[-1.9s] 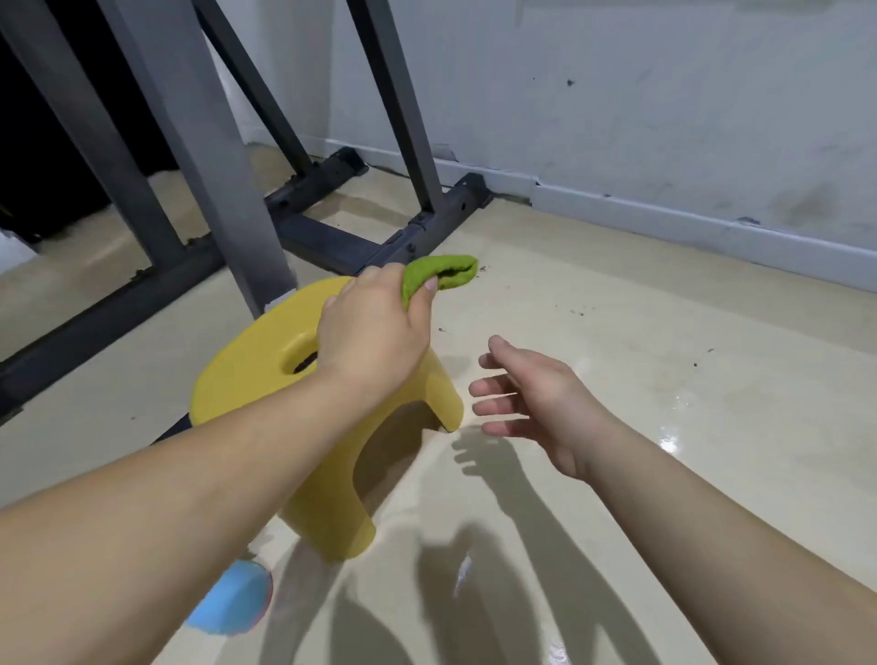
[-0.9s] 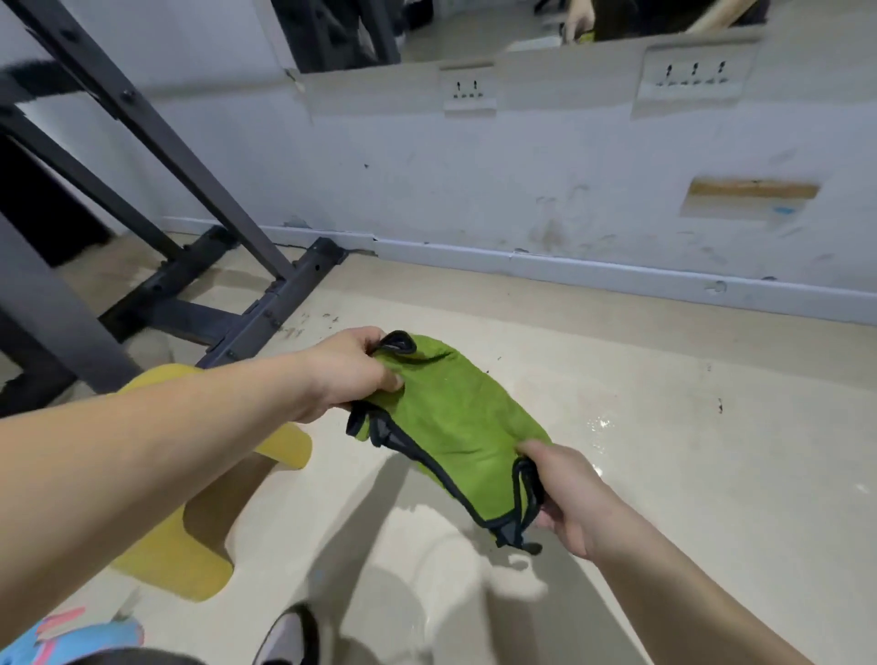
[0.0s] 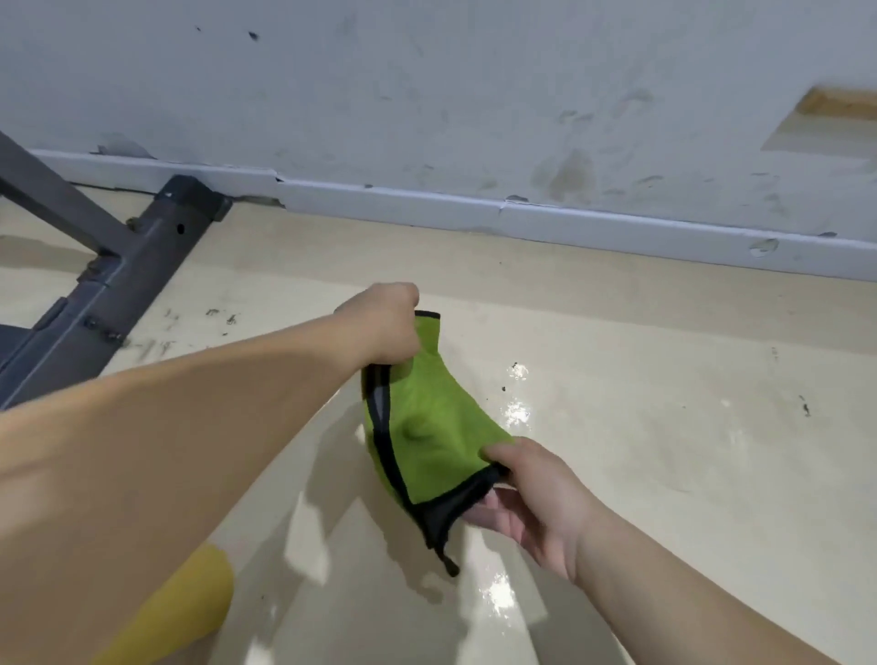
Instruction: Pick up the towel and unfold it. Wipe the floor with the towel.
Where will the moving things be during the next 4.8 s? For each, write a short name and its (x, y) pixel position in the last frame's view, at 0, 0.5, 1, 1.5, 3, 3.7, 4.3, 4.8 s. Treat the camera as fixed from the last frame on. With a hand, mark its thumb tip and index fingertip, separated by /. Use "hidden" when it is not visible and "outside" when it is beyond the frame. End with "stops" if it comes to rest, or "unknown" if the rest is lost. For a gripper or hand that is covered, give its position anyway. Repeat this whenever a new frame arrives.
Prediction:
green towel with black trim: (430, 428) (413, 368) (398, 295) (476, 315) (249, 324) (266, 336) (278, 387) (450, 404)
left hand: (392, 333)/(407, 314) (439, 368)/(410, 336) (422, 292)/(412, 264) (498, 335)/(507, 308) (276, 318)/(258, 298) (286, 344)/(284, 312) (314, 383)/(285, 355) (491, 420)/(481, 374)
right hand: (484, 464)/(480, 463) (505, 374)/(504, 342) (496, 393)/(508, 316) (495, 390)/(511, 320) (441, 394)/(420, 324) (357, 418)/(366, 325) (357, 400)/(367, 325) (552, 436)/(561, 373)

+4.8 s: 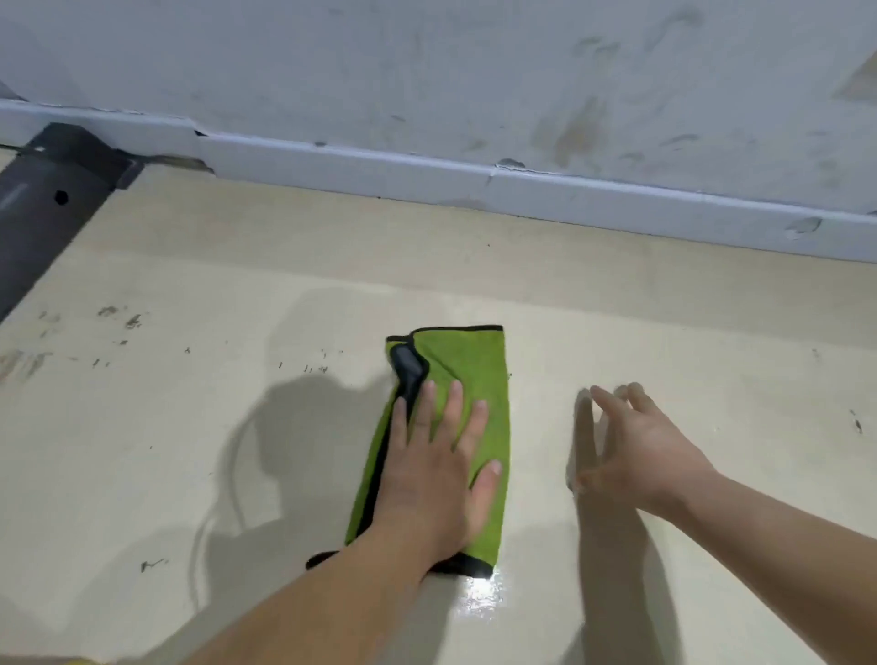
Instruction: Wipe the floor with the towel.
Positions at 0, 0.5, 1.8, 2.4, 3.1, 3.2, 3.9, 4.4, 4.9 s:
green towel with black trim: (438, 441) (488, 301) (580, 579) outside outside outside outside outside outside
left hand: (493, 460)/(478, 396) (523, 299)/(505, 264) (641, 612)/(618, 530) outside outside/(375, 631) outside outside outside outside
right hand: (574, 484)/(582, 395) (601, 494)/(616, 382) (707, 632)/(707, 552) outside outside outside outside outside outside

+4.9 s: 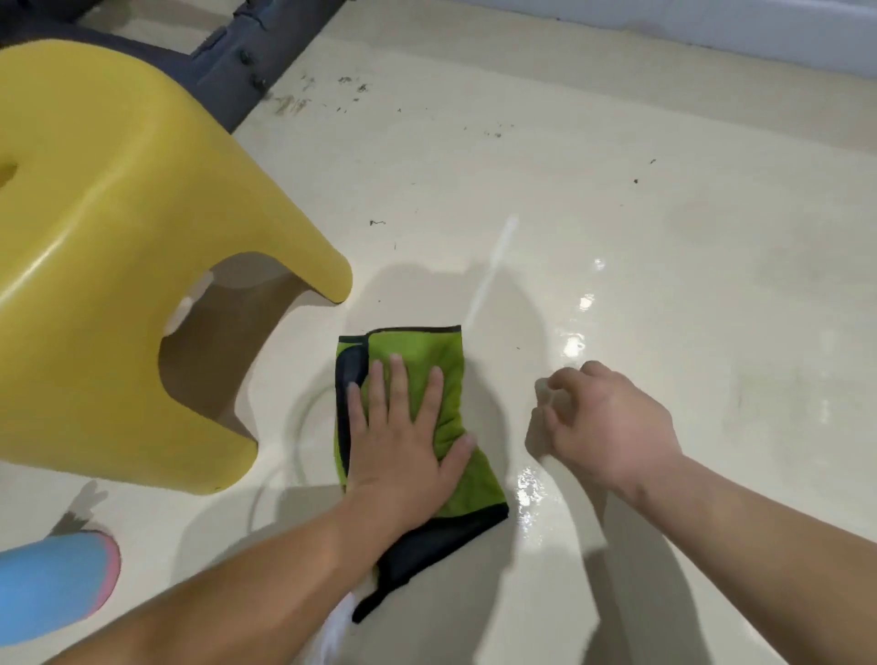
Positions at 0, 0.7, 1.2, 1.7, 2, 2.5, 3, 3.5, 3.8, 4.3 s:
green towel with black trim: (411, 446) (666, 495) (745, 404) (595, 541) (691, 577) (706, 557) (713, 595) outside outside (344, 605)
left hand: (467, 429)/(428, 365) (576, 407)/(590, 348) (534, 452)/(520, 331) (533, 450)/(516, 328) (539, 448)/(541, 331) (548, 651)/(541, 525) outside/(535, 644) outside/(388, 594) outside/(442, 635) (379, 599)/(365, 524)
right hand: (547, 401)/(545, 392) (600, 467)/(660, 408) (661, 361)/(738, 331) (535, 566)/(566, 494) (668, 554)/(657, 486) (628, 583)/(673, 484) outside/(663, 507) outside/(407, 594) outside/(501, 591) (456, 642)/(451, 587)

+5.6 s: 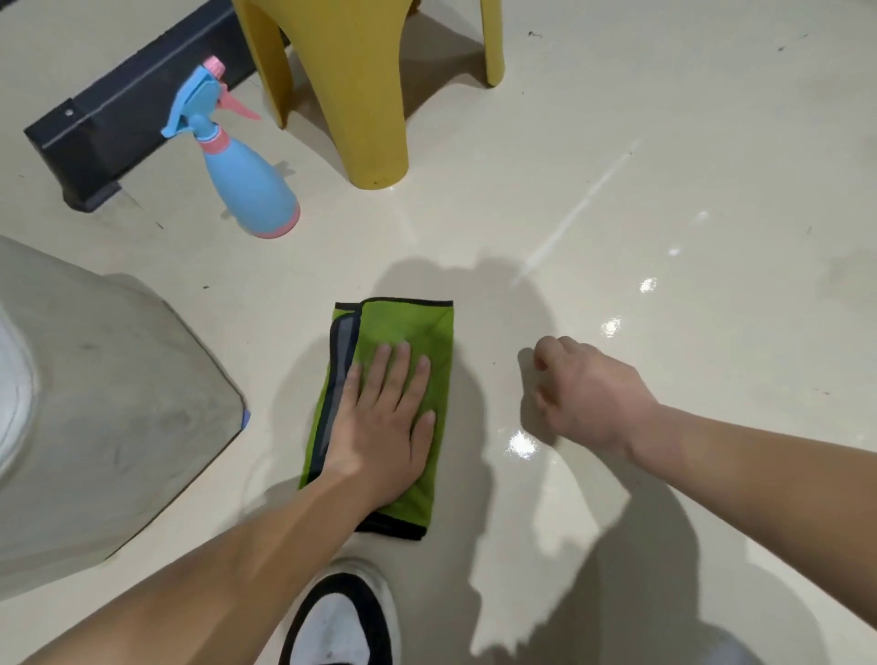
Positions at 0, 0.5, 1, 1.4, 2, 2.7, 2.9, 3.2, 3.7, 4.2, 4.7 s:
green towel with black trim: (384, 411) (604, 401) (638, 394) (628, 384) (710, 537) (483, 455) (371, 490) (573, 584) (765, 591) (795, 616) outside
left hand: (427, 408)/(415, 354) (663, 426)/(668, 359) (668, 403)/(691, 352) (656, 411)/(658, 365) (737, 618)/(724, 540) (531, 485)/(516, 420) (428, 496)/(391, 445) (651, 626)/(619, 542) outside/(820, 614) outside/(857, 610) outside
right hand: (539, 385)/(547, 371) (711, 415)/(727, 411) (745, 435)/(751, 445) (850, 481)/(832, 468) (835, 511)/(828, 500) (631, 484)/(636, 479) (590, 516)/(595, 516) (691, 583)/(697, 575) outside outside outside

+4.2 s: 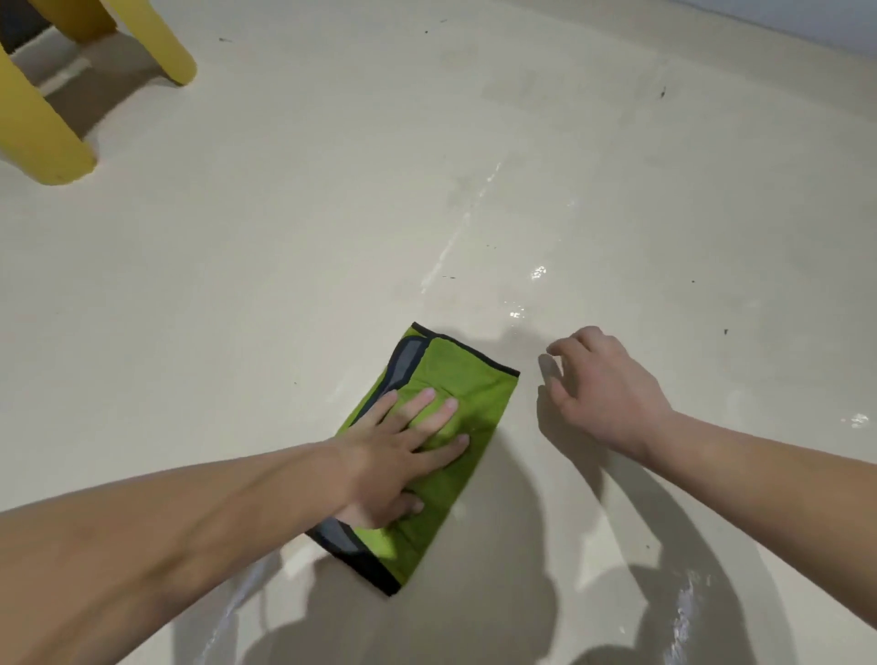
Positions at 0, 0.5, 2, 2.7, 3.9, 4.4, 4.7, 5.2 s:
green towel with black trim: (418, 450) (554, 307) (580, 242) (597, 195) (633, 104) (664, 48) (702, 62) (686, 70)
left hand: (426, 496)/(466, 432) (591, 338)/(592, 284) (631, 260)/(629, 203) (638, 208)/(631, 183) (670, 117)/(672, 90) (699, 50)/(697, 32) (736, 68)/(746, 53) (711, 79)/(722, 70)
right hand: (550, 370)/(550, 355) (635, 342)/(657, 264) (660, 294)/(674, 243) (679, 202)/(710, 129) (695, 146)/(740, 91) stops

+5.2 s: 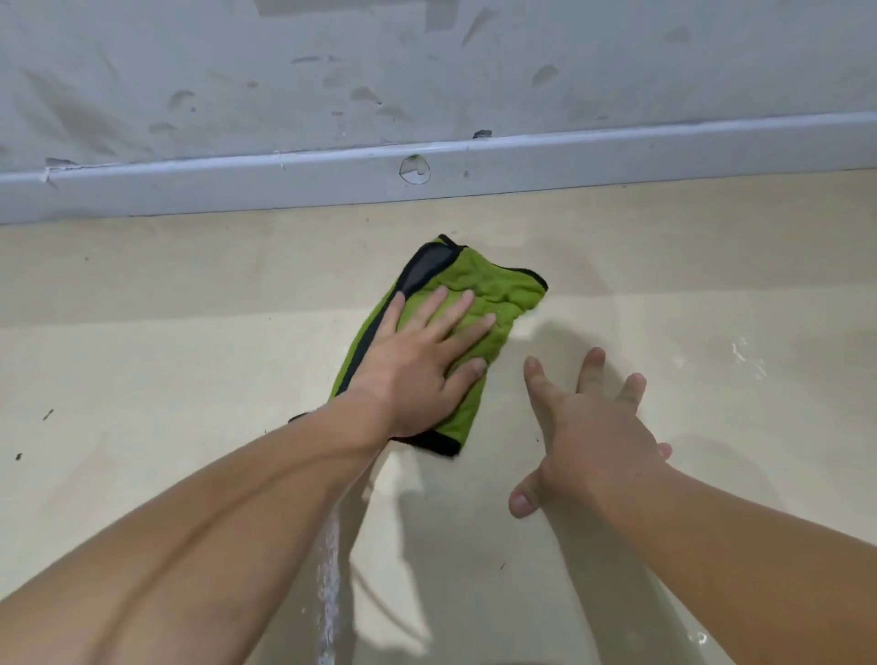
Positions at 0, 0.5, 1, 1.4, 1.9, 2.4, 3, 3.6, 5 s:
green towel with black trim: (438, 343) (428, 301) (457, 512) (614, 600) (711, 648) outside (612, 408) (597, 245) outside
left hand: (479, 357)/(488, 313) (472, 306)/(468, 266) (528, 530)/(506, 459) (722, 641)/(687, 545) outside/(728, 614) outside (671, 422)/(654, 361) (658, 243)/(622, 208) outside
right hand: (511, 506)/(527, 348) (512, 510)/(529, 354) (587, 497)/(600, 361) (778, 617)/(742, 535) outside/(794, 525) outside/(811, 528) (787, 455)/(751, 320) (770, 410)/(751, 265) outside

